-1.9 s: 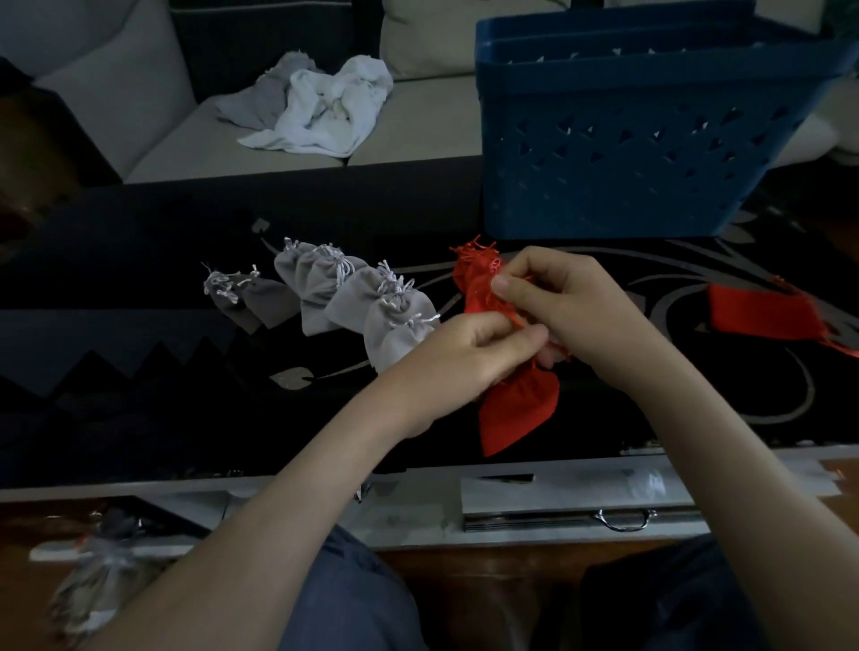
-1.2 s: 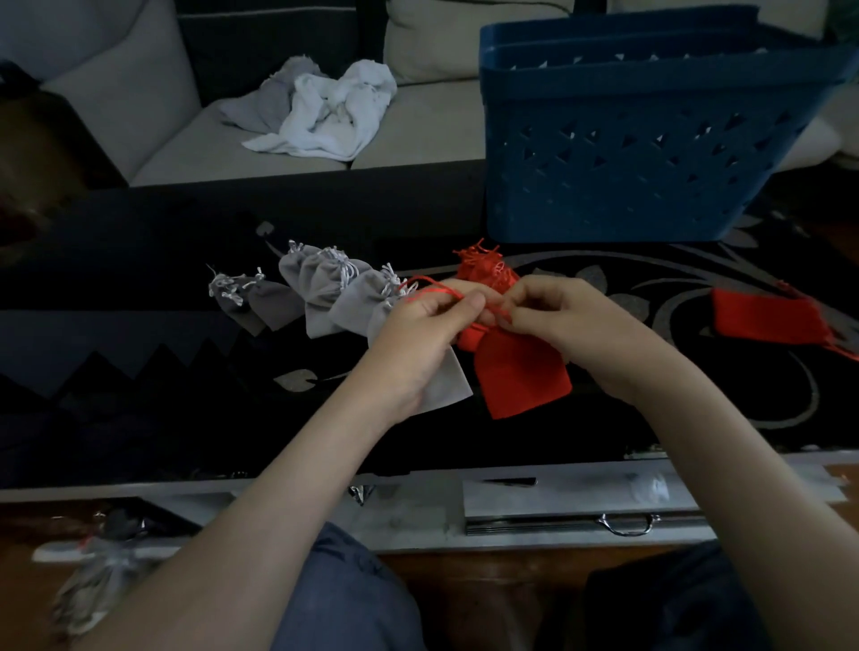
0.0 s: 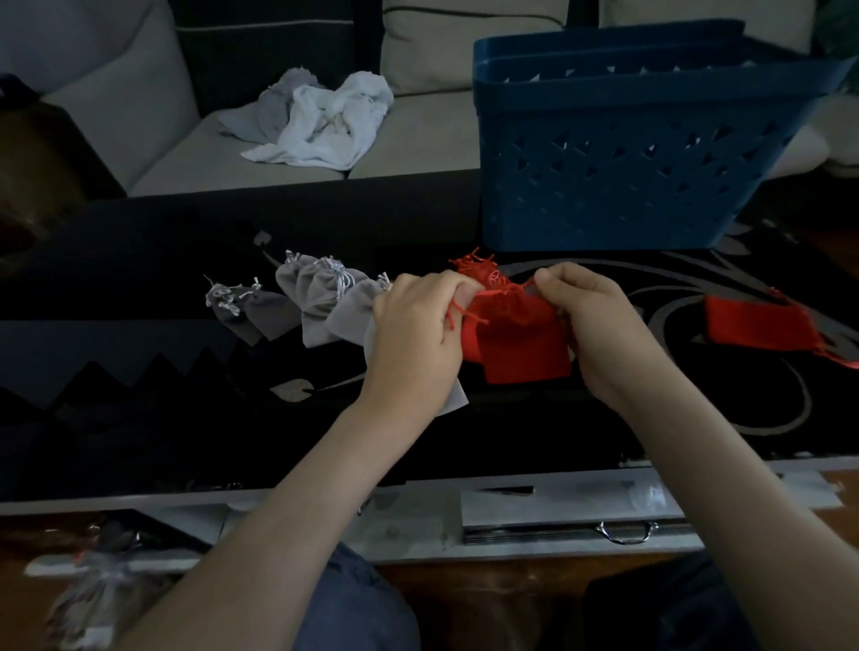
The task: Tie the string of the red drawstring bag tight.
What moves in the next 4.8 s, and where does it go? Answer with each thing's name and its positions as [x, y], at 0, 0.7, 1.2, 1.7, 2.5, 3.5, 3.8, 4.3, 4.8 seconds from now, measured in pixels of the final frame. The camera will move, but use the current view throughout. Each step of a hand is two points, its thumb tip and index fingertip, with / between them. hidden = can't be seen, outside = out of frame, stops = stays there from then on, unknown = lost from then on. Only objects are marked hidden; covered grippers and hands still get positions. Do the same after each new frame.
red drawstring bag: [521, 336] [516, 329] [477, 379] [489, 386] [505, 361] [474, 347] [454, 353] [491, 351] [488, 354]
left hand: [459, 284]/[478, 294] [478, 304]/[478, 348] [464, 273]/[481, 283] [479, 299]/[482, 255] [497, 307]/[504, 334] [460, 277]/[484, 290] [452, 288]/[464, 282] [470, 293]/[482, 306] [468, 298]/[492, 307]
right hand: [533, 272]/[537, 295] [537, 277]/[538, 257] [479, 315]/[477, 324] [485, 325]/[490, 341] [490, 290]/[490, 301] [492, 303]/[484, 327] [496, 319]/[496, 346] [500, 298]/[493, 314] [481, 313]/[477, 307]

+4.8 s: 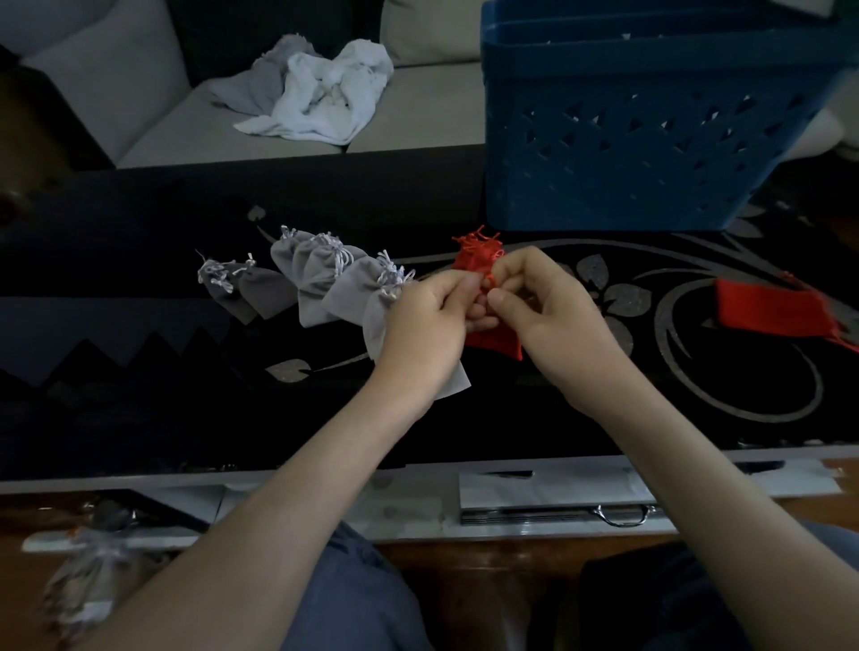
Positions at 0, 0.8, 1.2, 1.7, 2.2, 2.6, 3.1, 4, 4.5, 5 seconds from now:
red drawstring bag: [494, 336] [501, 329] [504, 331] [488, 348] [500, 341] [517, 351] [510, 356] [511, 356] [511, 341] [524, 343]
left hand: [474, 276]/[498, 286] [485, 280]/[495, 298] [481, 286]/[496, 302] [483, 270]/[494, 275] [482, 260]/[497, 262] [491, 292]/[493, 286] [479, 310]/[485, 312] [480, 315]/[478, 312] [488, 276]/[485, 270] [496, 273]/[496, 271]
right hand: [487, 292]/[484, 286] [497, 285]/[488, 283] [488, 277]/[493, 273] [479, 288]/[492, 307] [482, 268]/[483, 294] [494, 282]/[503, 307] [484, 316]/[486, 319] [484, 309]/[486, 320] [513, 263]/[486, 278] [509, 277]/[495, 286]

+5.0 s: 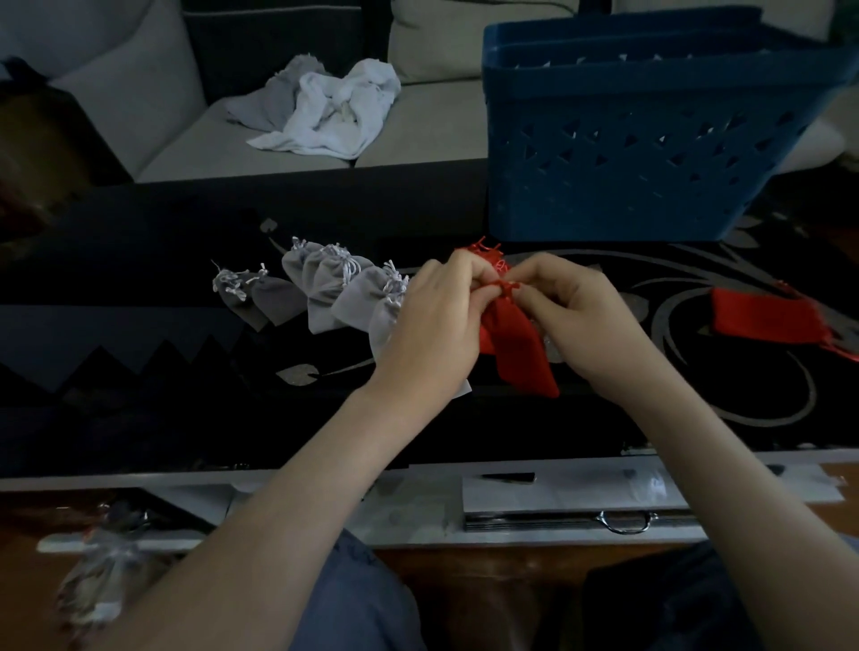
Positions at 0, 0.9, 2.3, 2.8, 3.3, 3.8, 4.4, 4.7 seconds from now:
red drawstring bag: [769, 315] [769, 315] [769, 315] [723, 307] [661, 368] [590, 315] [520, 330] [514, 322]
left hand: [494, 282]/[494, 280] [478, 283]/[458, 309] [571, 320]/[599, 300] [652, 333]/[667, 317] [643, 364]/[626, 345] [557, 247]/[593, 265] [496, 251]/[529, 264] [452, 236]/[468, 254]
right hand: [507, 285]/[493, 294] [522, 287]/[521, 298] [619, 323]/[646, 283] [679, 350]/[676, 330] [653, 348]/[660, 326] [599, 269]/[610, 265] [574, 298]/[564, 332] [600, 297]/[603, 327]

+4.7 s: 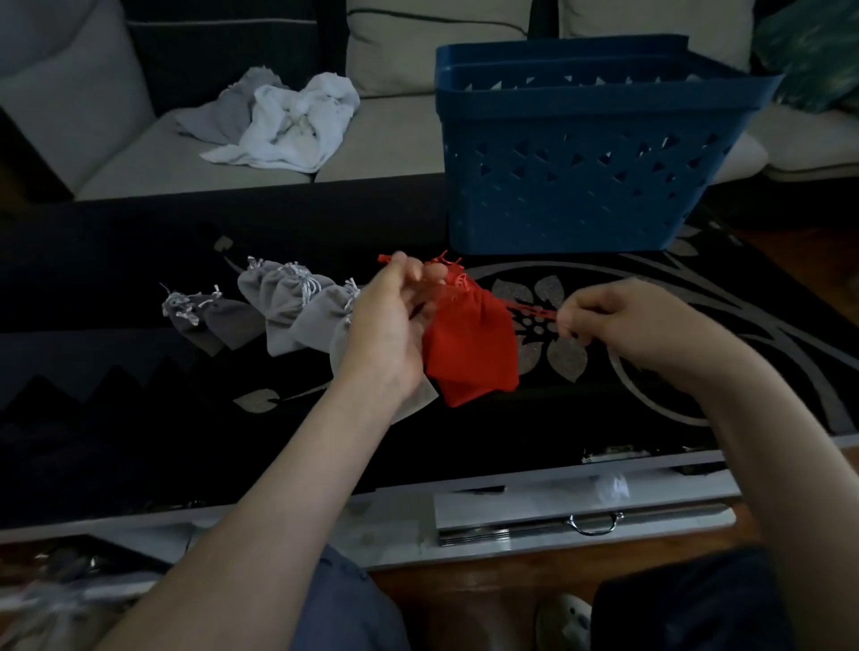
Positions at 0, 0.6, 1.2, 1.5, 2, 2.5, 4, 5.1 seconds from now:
red drawstring bag: [472, 340] [516, 376] [522, 376] [519, 374] [542, 376] [538, 374] [532, 353] [489, 366]
left hand: [409, 254]/[425, 273] [511, 333]/[528, 357] [508, 297]/[542, 341] [494, 295]/[509, 327] [496, 312]/[509, 310] [479, 301]/[487, 304] [481, 282]/[499, 285] [456, 257]/[473, 297]
right hand: [555, 310]/[559, 339] [520, 320]/[527, 337] [511, 302]/[502, 306] [510, 296]/[510, 275] [504, 325]/[504, 332] [506, 297]/[487, 307] [541, 260]/[538, 284] [478, 317]/[468, 313]

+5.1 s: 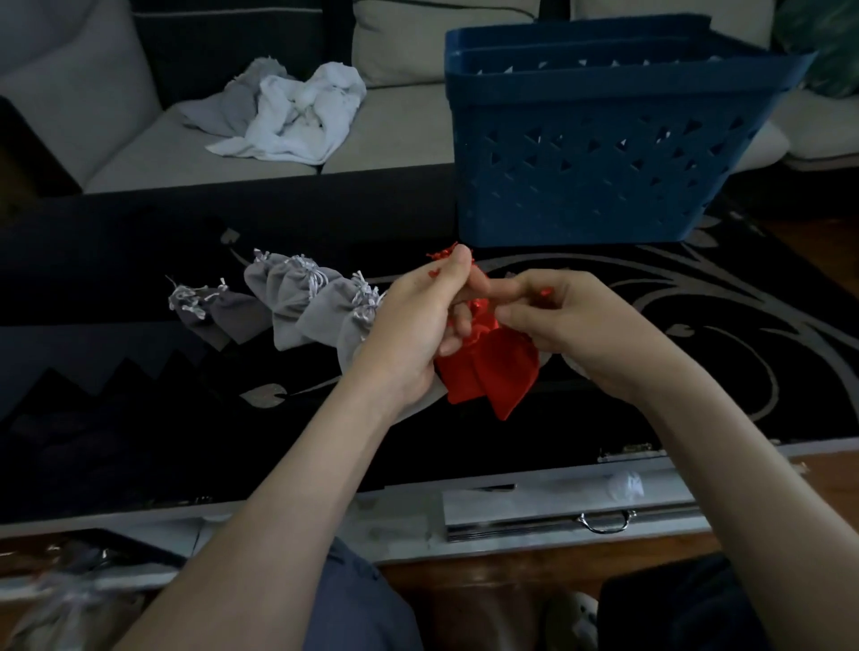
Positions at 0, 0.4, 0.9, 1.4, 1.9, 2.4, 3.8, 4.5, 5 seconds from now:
red drawstring bag: [505, 362] [492, 363] [502, 365] [474, 338] [478, 342] [484, 382] [487, 379] [482, 378] [517, 355]
left hand: [469, 248]/[487, 290] [497, 292]/[510, 301] [525, 309]/[521, 316] [486, 279]/[504, 296] [492, 284]/[509, 299] [500, 307]/[490, 305] [498, 302]/[507, 321] [505, 284]/[514, 298] [509, 281]/[511, 289]
right hand: [491, 311]/[481, 306] [500, 301]/[499, 306] [508, 284]/[513, 293] [497, 306]/[496, 303] [506, 321]/[505, 329] [525, 292]/[539, 331] [497, 311]/[500, 305] [499, 304]/[504, 333] [505, 300]/[492, 317]

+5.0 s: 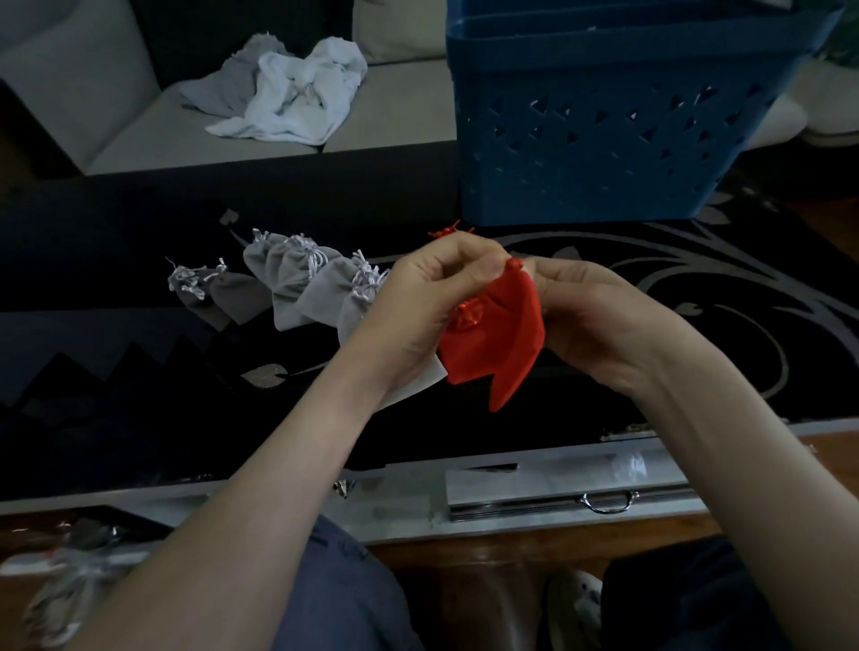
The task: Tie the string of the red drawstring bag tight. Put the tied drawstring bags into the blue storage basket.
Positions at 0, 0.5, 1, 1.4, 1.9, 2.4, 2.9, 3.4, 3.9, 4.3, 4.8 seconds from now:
red drawstring bag: [519, 333] [494, 361] [532, 378] [517, 371] [510, 350] [497, 342] [507, 335] [487, 332] [489, 355] [475, 322] [461, 309]
left hand: [511, 256]/[514, 264] [512, 286]/[514, 287] [498, 319]/[503, 319] [497, 302]/[496, 297] [504, 280]/[504, 274] [493, 270]/[478, 285] [493, 271]/[480, 281] [477, 285]/[471, 298] [484, 377]/[457, 324] [477, 327]/[435, 306] [454, 275]/[446, 270]
right hand: [507, 276]/[494, 294] [503, 302]/[502, 318] [498, 314]/[505, 319] [501, 304]/[504, 316] [514, 296]/[491, 295] [514, 283]/[496, 301] [511, 276]/[498, 296] [502, 281]/[496, 281] [491, 343]/[491, 292] [494, 331]/[481, 285] [471, 291]/[463, 266]

